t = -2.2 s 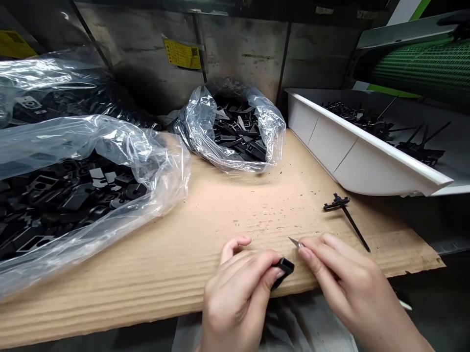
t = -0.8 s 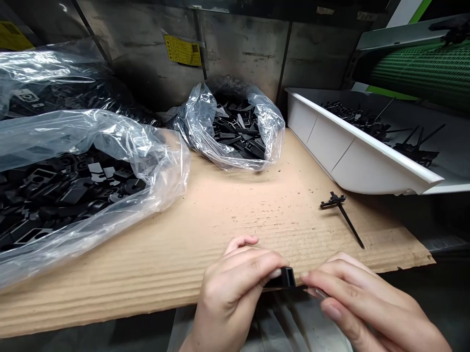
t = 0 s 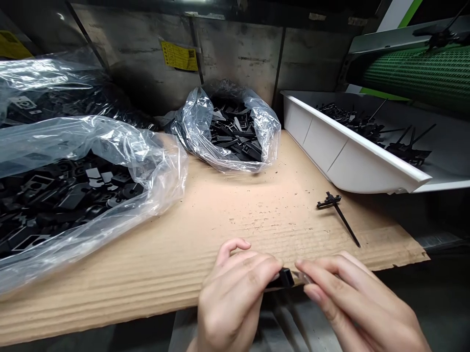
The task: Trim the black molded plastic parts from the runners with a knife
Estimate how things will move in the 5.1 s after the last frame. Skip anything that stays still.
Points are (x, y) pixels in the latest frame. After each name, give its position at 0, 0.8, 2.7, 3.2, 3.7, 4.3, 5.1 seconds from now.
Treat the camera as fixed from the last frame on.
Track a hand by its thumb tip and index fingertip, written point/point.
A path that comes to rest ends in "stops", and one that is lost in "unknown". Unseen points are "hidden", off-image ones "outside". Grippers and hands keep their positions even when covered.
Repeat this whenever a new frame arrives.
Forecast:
small metal trimming knife: (303, 278) (321, 266) outside outside (242, 196) (326, 191) (400, 230)
black plastic runner: (443, 32) (443, 32) (443, 32) outside (252, 214) (281, 212) (328, 194)
short black plastic clip part: hidden hidden hidden hidden (235, 237) (235, 233) (242, 244)
long black plastic lever part: hidden hidden hidden hidden hidden (278, 214) (296, 208)
right hand: (311, 288)/(296, 268) (306, 272)/(292, 259) outside outside (243, 200)/(246, 211) (303, 199)/(304, 213) (361, 217)/(350, 221)

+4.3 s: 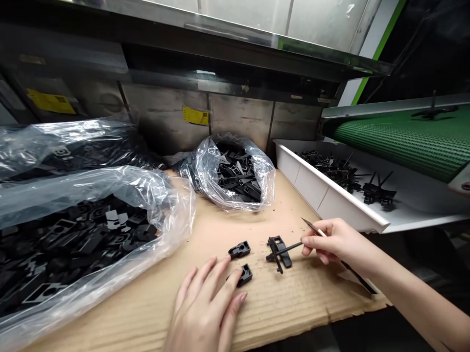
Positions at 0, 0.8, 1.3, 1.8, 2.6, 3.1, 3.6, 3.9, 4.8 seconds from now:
small metal trimming knife: (320, 233) (386, 268) (315, 308) (298, 302) (297, 300) (302, 303) (308, 306) (295, 295) (296, 301)
black plastic runner: (283, 251) (323, 233) (335, 252) stops
short black plastic clip part: (244, 275) (252, 286) (281, 292) (281, 296) (284, 302) (283, 291) (273, 291) (279, 295) (284, 306)
long black plastic lever part: (282, 254) (297, 249) stops
left hand: (238, 300)/(243, 271) (255, 295)/(256, 276) (281, 299)/(292, 284) (280, 301)/(289, 287) (278, 309)/(291, 289) (278, 296)/(287, 280) (274, 295)/(265, 259) (278, 302)/(293, 292) (280, 308)/(299, 300)
right hand: (302, 239)/(304, 253) (353, 256)/(346, 260) (312, 326)/(296, 287) (303, 306)/(291, 305) (304, 302)/(301, 320) unknown

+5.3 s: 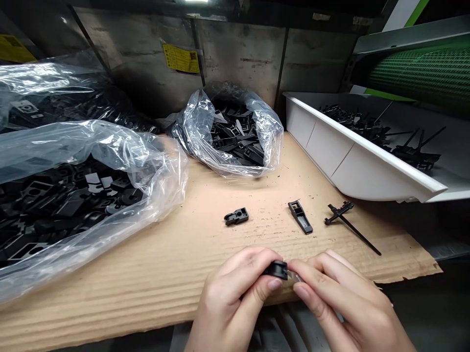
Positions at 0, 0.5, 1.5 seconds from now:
small metal trimming knife: (294, 276) (299, 277) (319, 294)
short black plastic clip part: (275, 270) (277, 275) (284, 286)
left hand: (275, 275)/(294, 271) (280, 282)/(289, 299) (273, 275)/(288, 292)
right hand: (302, 289)/(281, 264) (305, 285)/(292, 271) (331, 306)/(310, 290)

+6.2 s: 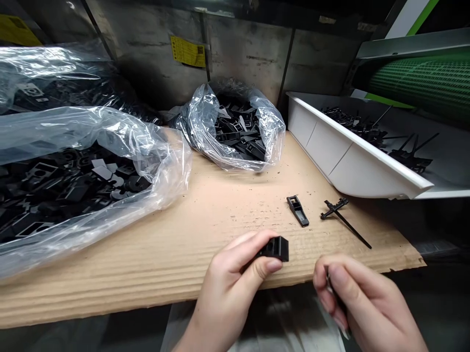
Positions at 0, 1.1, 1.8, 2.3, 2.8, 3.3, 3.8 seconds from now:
small metal trimming knife: hidden (313, 263) (293, 271) (294, 270) (301, 273) (308, 277) (310, 288)
short black plastic clip part: (275, 249) (275, 256) (277, 263) (277, 265) (279, 266) (292, 280) (296, 290)
left hand: (278, 255)/(289, 245) (278, 262)/(287, 248) (277, 262)/(292, 264) (277, 265)/(292, 269) (280, 267)/(296, 268) (280, 287)/(311, 285) (286, 288)/(316, 296)

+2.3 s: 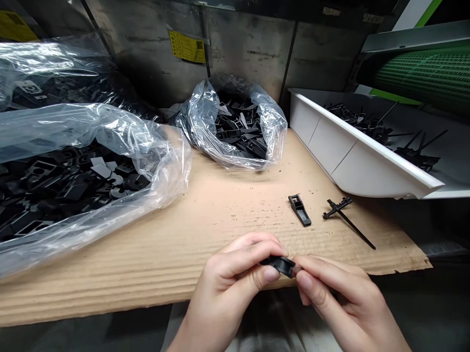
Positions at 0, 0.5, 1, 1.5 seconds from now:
small metal trimming knife: (297, 270) (304, 274) (311, 278) (313, 289)
short black plastic clip part: (280, 265) (282, 266) (294, 281) (298, 291)
left hand: (279, 265)/(295, 269) (283, 267)/(299, 269) (283, 287)/(315, 287) (288, 288)/(320, 298)
right hand: (298, 279)/(298, 302) (303, 335)/outside (321, 285)/(315, 309) (314, 288)/(322, 325)

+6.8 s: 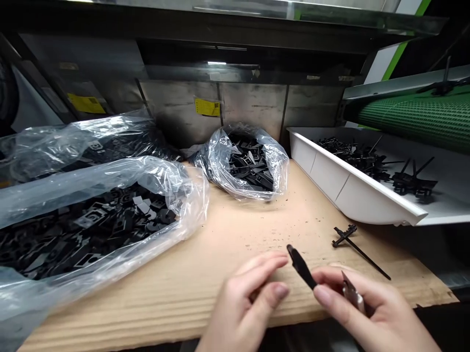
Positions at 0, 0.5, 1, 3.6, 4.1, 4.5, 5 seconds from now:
small metal trimming knife: (352, 294) (324, 283) (298, 276) (303, 285) (333, 285) (318, 283) (302, 280)
long black plastic lever part: (302, 268) (284, 270) (285, 276) (279, 282) (290, 289) (284, 277) (286, 276)
left hand: (276, 286)/(285, 266) (279, 283)/(290, 269) (281, 288)/(289, 287) (270, 278)/(283, 290) (280, 282)/(282, 266) (286, 273)/(295, 276) (282, 278)/(297, 281)
right hand: (311, 285)/(301, 284) (334, 300)/(313, 280) (308, 284)/(309, 303) (324, 293)/(306, 295) (307, 292)/(311, 306) unknown

